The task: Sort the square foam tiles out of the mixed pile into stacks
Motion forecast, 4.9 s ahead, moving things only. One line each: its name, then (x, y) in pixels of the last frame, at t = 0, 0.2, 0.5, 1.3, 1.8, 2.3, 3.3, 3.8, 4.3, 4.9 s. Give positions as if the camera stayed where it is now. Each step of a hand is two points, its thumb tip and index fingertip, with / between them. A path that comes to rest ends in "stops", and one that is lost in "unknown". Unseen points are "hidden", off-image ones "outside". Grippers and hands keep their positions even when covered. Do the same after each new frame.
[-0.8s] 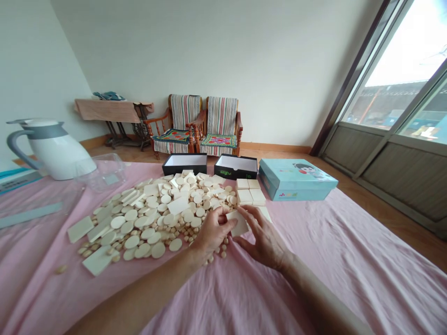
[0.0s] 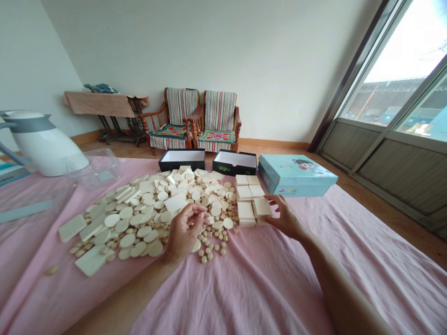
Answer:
left hand: (206, 214)/(205, 213) (211, 220)/(215, 219) (239, 227)/(242, 210) (240, 225)/(243, 207) (219, 255)/(226, 244) (217, 260)/(223, 252) (204, 280)/(214, 273) unknown
right hand: (262, 215)/(264, 199) (264, 215)/(264, 198) (266, 210)/(267, 198) (267, 207)/(268, 197) (282, 202)/(278, 206) (279, 207)/(277, 208) (273, 213)/(274, 211) unknown

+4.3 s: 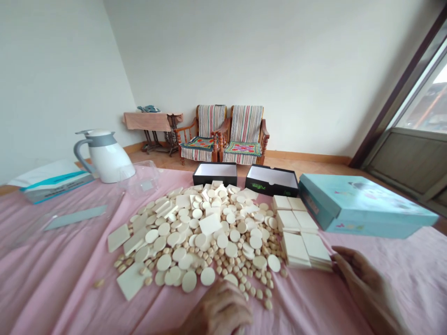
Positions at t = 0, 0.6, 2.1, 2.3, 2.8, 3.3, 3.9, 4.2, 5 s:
cream square foam tile: (210, 224) (212, 225) (315, 299) (307, 302) stops
cream square foam tile: hidden hidden (214, 217) (214, 217) (214, 217) (214, 217) (214, 217) (214, 217) (282, 241)
left hand: (244, 326)/(257, 329) (210, 228)/(210, 222) outside outside outside (210, 238)/(213, 234) (217, 240)/(218, 237) (207, 232)/(208, 227) (209, 233)/(210, 226)
right hand: (332, 255)/(332, 250) (334, 256)/(333, 249) (319, 315)/(301, 275) (323, 312)/(307, 279) (289, 274)/(278, 257) (219, 226)/(214, 213) (237, 215)/(231, 208) (231, 222)/(226, 213) (287, 234)/(284, 231)

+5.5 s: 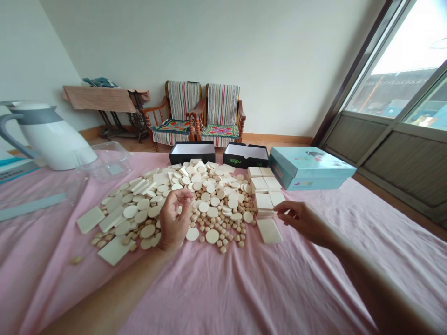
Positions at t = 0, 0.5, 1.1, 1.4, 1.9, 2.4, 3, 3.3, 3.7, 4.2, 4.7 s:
cream square foam tile: hidden hidden hidden (218, 172) (221, 173) (240, 178) (289, 227) (288, 227) (286, 232) stops
cream square foam tile: hidden hidden hidden hidden hidden hidden hidden hidden hidden (222, 170) (252, 181)
left hand: (190, 198)/(190, 195) (190, 198)/(190, 195) (189, 199)/(189, 195) (189, 200)/(191, 196) (190, 201)/(192, 196) (191, 200)/(193, 197) (194, 201)/(194, 198) (194, 201)/(195, 198) (194, 201)/(195, 198) (192, 203)/(196, 201) (195, 203)/(198, 201)
right hand: (278, 215)/(273, 215) (270, 243)/(257, 219) (239, 184)/(234, 179) (227, 174)/(217, 166) (228, 179)/(222, 170) (245, 186)/(241, 175) (285, 226)/(296, 226) (284, 227)/(295, 231) (263, 201)/(263, 200) (231, 172)/(221, 168) (254, 187)/(256, 175)

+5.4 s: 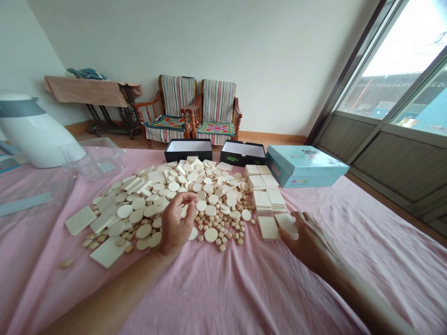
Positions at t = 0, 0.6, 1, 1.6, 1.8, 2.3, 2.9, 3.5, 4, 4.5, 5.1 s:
cream square foam tile: hidden hidden (219, 167) (246, 189) (267, 217) (268, 226) stops
cream square foam tile: hidden hidden hidden hidden hidden hidden hidden (232, 163) (291, 212) (287, 220) (283, 221)
right hand: (283, 225)/(288, 220) (232, 185)/(231, 182) (220, 170)/(224, 167) (249, 195)/(247, 183) (273, 225)/(265, 210) (276, 229)/(266, 213) (225, 173)/(229, 171) (233, 170)/(240, 164) (291, 218)/(294, 211) (283, 222)/(292, 220) (234, 181)/(235, 180)

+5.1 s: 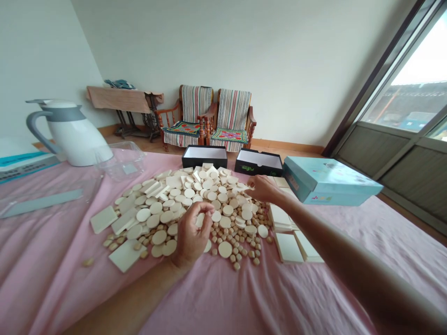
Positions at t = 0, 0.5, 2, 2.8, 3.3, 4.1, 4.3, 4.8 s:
cream square foam tile: hidden hidden hidden hidden (227, 181) (229, 208) (230, 208) (310, 233)
right hand: (250, 192)/(251, 190) (239, 193)/(242, 185) (301, 249)/(293, 230) (221, 170)/(223, 166) (225, 176)/(222, 176) (234, 218)/(225, 201) (230, 219)/(226, 200) (316, 243)/(305, 219)

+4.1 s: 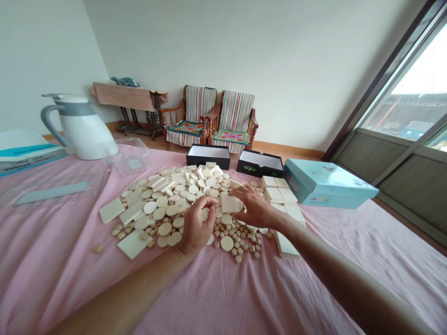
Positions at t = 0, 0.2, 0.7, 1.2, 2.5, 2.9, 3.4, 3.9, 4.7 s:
cream square foam tile: (232, 204) (233, 204) (308, 229) (309, 240) (313, 243) stops
cream square foam tile: hidden hidden hidden hidden (286, 226) (291, 238) stops
right hand: (236, 213)/(228, 197) (232, 215)/(228, 197) (314, 240)/(303, 217) (320, 249)/(309, 226) (289, 214)/(285, 219) (294, 225)/(289, 228) (265, 204)/(261, 206) (239, 188)/(239, 190) (310, 230)/(295, 205)

